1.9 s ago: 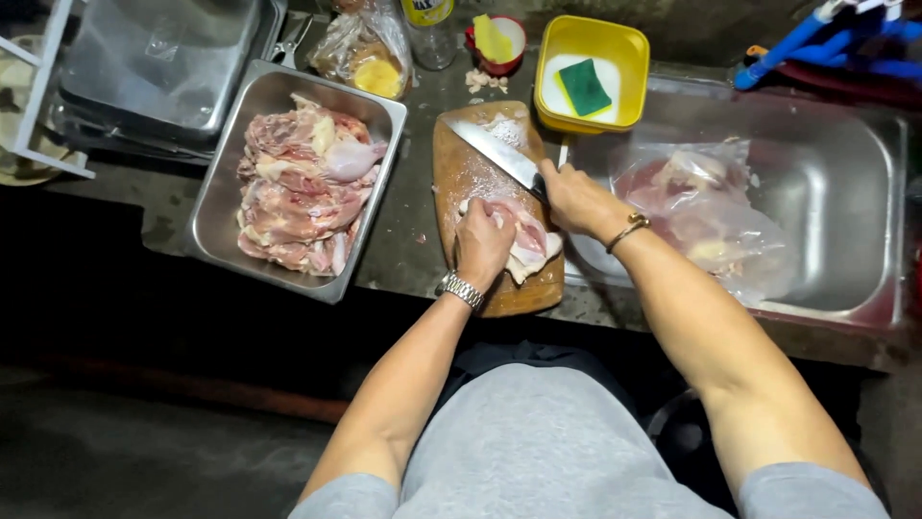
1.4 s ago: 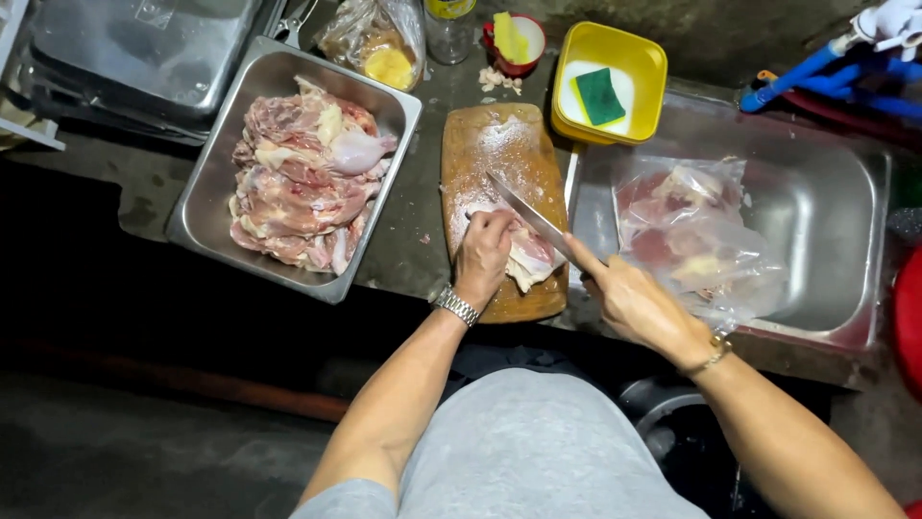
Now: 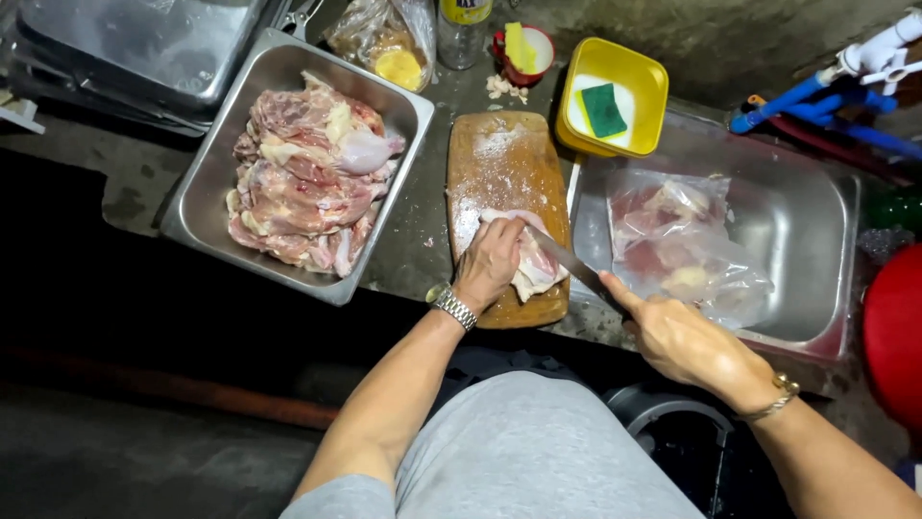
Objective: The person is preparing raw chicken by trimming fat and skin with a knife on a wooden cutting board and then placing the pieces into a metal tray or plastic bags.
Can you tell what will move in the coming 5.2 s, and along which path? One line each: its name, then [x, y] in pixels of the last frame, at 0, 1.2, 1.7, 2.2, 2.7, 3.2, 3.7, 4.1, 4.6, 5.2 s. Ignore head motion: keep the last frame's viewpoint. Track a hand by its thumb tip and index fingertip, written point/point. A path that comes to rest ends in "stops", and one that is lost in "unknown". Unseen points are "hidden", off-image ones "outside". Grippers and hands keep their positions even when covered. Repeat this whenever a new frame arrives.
black-handled kitchen knife: [588, 277] [606, 282] [576, 274] [613, 262] [585, 291] [593, 294] [591, 283] [565, 289] [559, 283] [569, 313]
raw chicken leg piece: [527, 255] [530, 259] [527, 254] [532, 249] [524, 249] [524, 251] [523, 234] stops
left hand: [512, 240]/[524, 229] [501, 245]/[513, 234] [508, 251]/[517, 244] [532, 288]/[544, 256] [530, 275]/[531, 267] [528, 278]/[526, 275] [526, 264]/[539, 253] [530, 263]/[531, 263] [520, 255]/[521, 255] [525, 257]/[526, 253]
right hand: [634, 332]/[611, 281] [684, 331]/[630, 280] [656, 319]/[602, 277] [636, 317]/[636, 261] [609, 330]/[617, 325] [635, 329]/[636, 322] [603, 327]/[610, 320] [582, 325]/[589, 323] [574, 318]/[583, 321] [590, 350]/[602, 356]

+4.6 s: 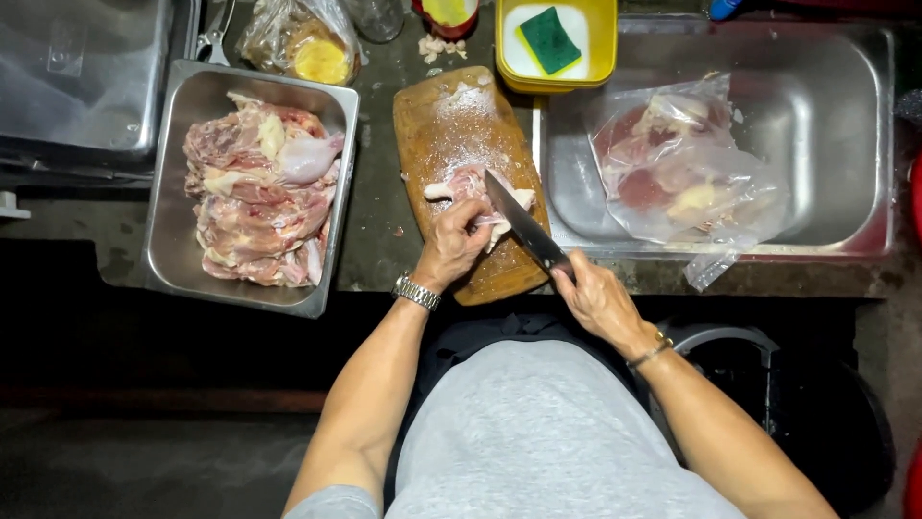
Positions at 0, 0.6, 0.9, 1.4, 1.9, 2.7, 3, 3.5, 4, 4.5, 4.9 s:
black-handled kitchen knife: [537, 242] [552, 271] [554, 259] [546, 254] [551, 256] [553, 281] [549, 265] [555, 258] [538, 250] [538, 254] [531, 241]
left hand: [488, 223]/[488, 222] [492, 224]/[492, 220] [495, 228]/[495, 224] [492, 228]/[494, 225] [488, 228]/[489, 225] [482, 234]/[484, 228] [478, 235]/[481, 228] [488, 224]/[473, 223] [479, 227]/[478, 225] [475, 231]/[474, 231] [472, 238]/[472, 234]
right hand: [556, 277]/[569, 277] [577, 307]/[593, 310] [580, 301]/[598, 305] [570, 292]/[588, 299] [574, 296]/[593, 301] [572, 312]/[588, 316] [577, 303]/[594, 311] [581, 297]/[598, 300] [567, 288]/[582, 286] [566, 282]/[580, 285] [564, 275]/[579, 275]

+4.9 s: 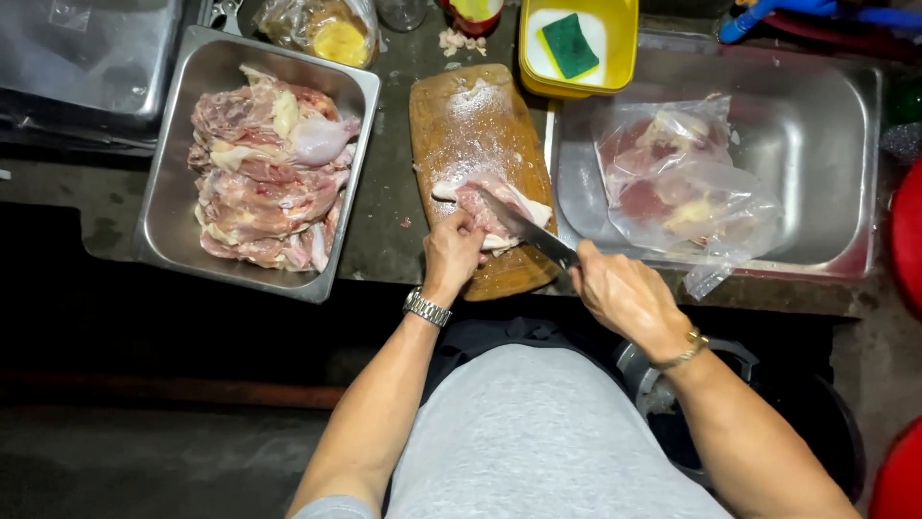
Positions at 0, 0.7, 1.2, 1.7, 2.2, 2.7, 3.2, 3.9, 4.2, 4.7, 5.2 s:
black-handled kitchen knife: [546, 242] [550, 240] [555, 239] [553, 239] [549, 235] [572, 236] [546, 265] [560, 276] [597, 249] [592, 247] [568, 235]
raw chicken leg piece: [490, 209] [489, 213] [488, 213] [490, 212] [491, 214] [491, 208] [492, 210] [493, 213] [503, 217] [482, 178] [488, 180]
left hand: [484, 236]/[484, 232] [477, 215]/[478, 211] [477, 220]/[475, 217] [472, 221]/[472, 219] [488, 224]/[481, 219] [486, 244]/[501, 233] [488, 245]/[495, 239] [487, 248]/[490, 245] [496, 211]/[499, 190] [476, 193]/[469, 203] [461, 169]/[438, 158]
right hand: [578, 278]/[591, 278] [584, 271]/[599, 269] [604, 264]/[606, 258] [607, 267]/[598, 257] [592, 265]/[593, 259] [596, 274]/[610, 271] [573, 300]/[586, 300] [593, 308]/[604, 308] [610, 293]/[621, 294] [603, 289]/[612, 290] [585, 277]/[591, 271]

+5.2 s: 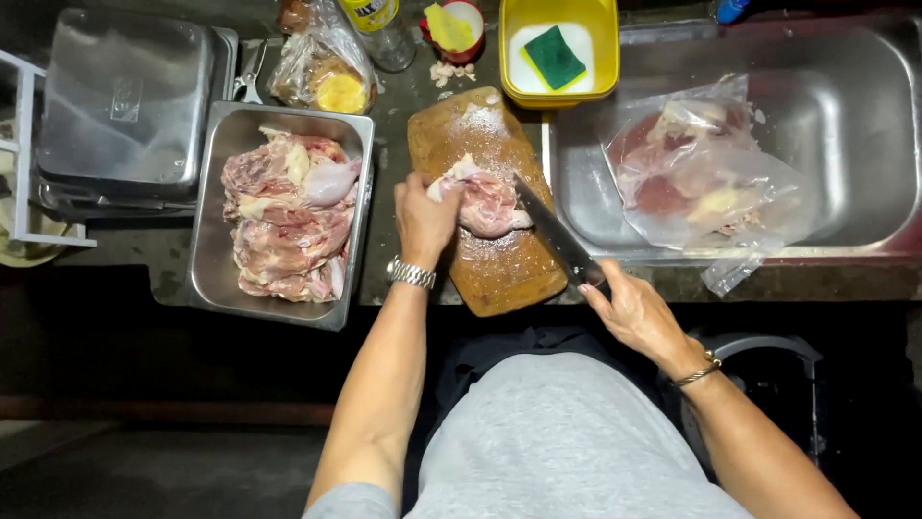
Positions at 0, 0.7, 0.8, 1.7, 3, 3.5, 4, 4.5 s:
black-handled kitchen knife: [563, 244] [494, 210] [486, 208] [463, 218] [487, 232] [490, 229] [458, 218] [474, 221]
raw chicken leg piece: [483, 199] [474, 211] stops
left hand: [454, 192]/[433, 184] [455, 212]/[445, 215] [450, 220]/[444, 220] [446, 230]/[440, 225] [444, 225]/[438, 217] [451, 222]/[448, 220] [437, 226]/[435, 228] [437, 228]/[437, 229]
right hand: [584, 284]/[592, 277] [515, 250]/[502, 196] [508, 245]/[492, 189] [488, 252]/[471, 199] [541, 262]/[500, 230] [526, 269]/[500, 216] [488, 247]/[462, 200] [532, 238]/[490, 204]

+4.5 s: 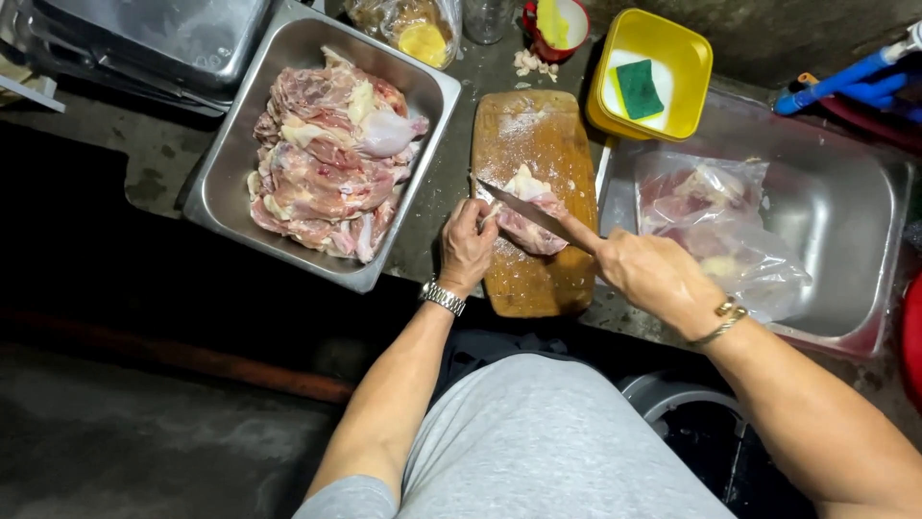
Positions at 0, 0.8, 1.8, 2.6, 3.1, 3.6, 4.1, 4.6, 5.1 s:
black-handled kitchen knife: [549, 223] [548, 214] [601, 217] [545, 228] [573, 237] [597, 219] [568, 225] [586, 250] [590, 238]
left hand: [485, 217]/[488, 218] [501, 221]/[505, 220] [493, 217]/[502, 213] [491, 229]/[501, 230] [487, 233]/[497, 230] [515, 211]/[528, 202] [505, 219]/[510, 219] [498, 218]/[504, 218] [513, 226]/[519, 224]
right hand: [606, 257]/[570, 212] [575, 247]/[565, 209] [626, 252]/[614, 207] [594, 235]/[553, 206] [620, 240]/[579, 214] [608, 260]/[608, 207] [599, 262]/[580, 210] [638, 267]/[601, 225] [612, 277]/[606, 228]

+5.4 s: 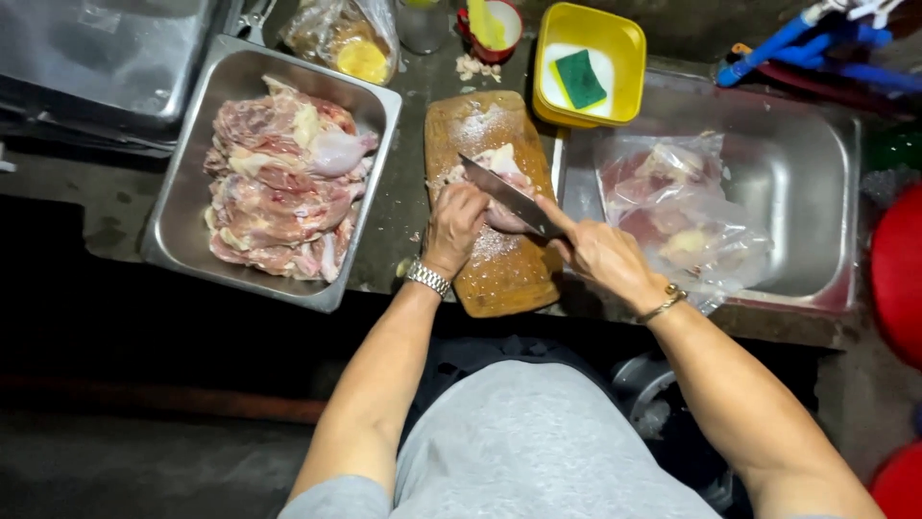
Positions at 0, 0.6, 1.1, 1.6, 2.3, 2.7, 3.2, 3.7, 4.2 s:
black-handled kitchen knife: [530, 213] [553, 233] [544, 220] [568, 215] [547, 230] [565, 234] [560, 229] [544, 236] [576, 244]
left hand: [483, 204]/[488, 204] [476, 205]/[481, 201] [475, 209]/[479, 207] [486, 213]/[500, 206] [487, 219]/[492, 215] [486, 218]/[491, 217] stops
right hand: [556, 246]/[542, 199] [592, 263]/[568, 218] [584, 248]/[556, 206] [592, 257]/[584, 208] [585, 258]/[560, 216] [609, 259]/[578, 220] [592, 264]/[575, 222] [583, 267]/[556, 223] [623, 271]/[583, 236]

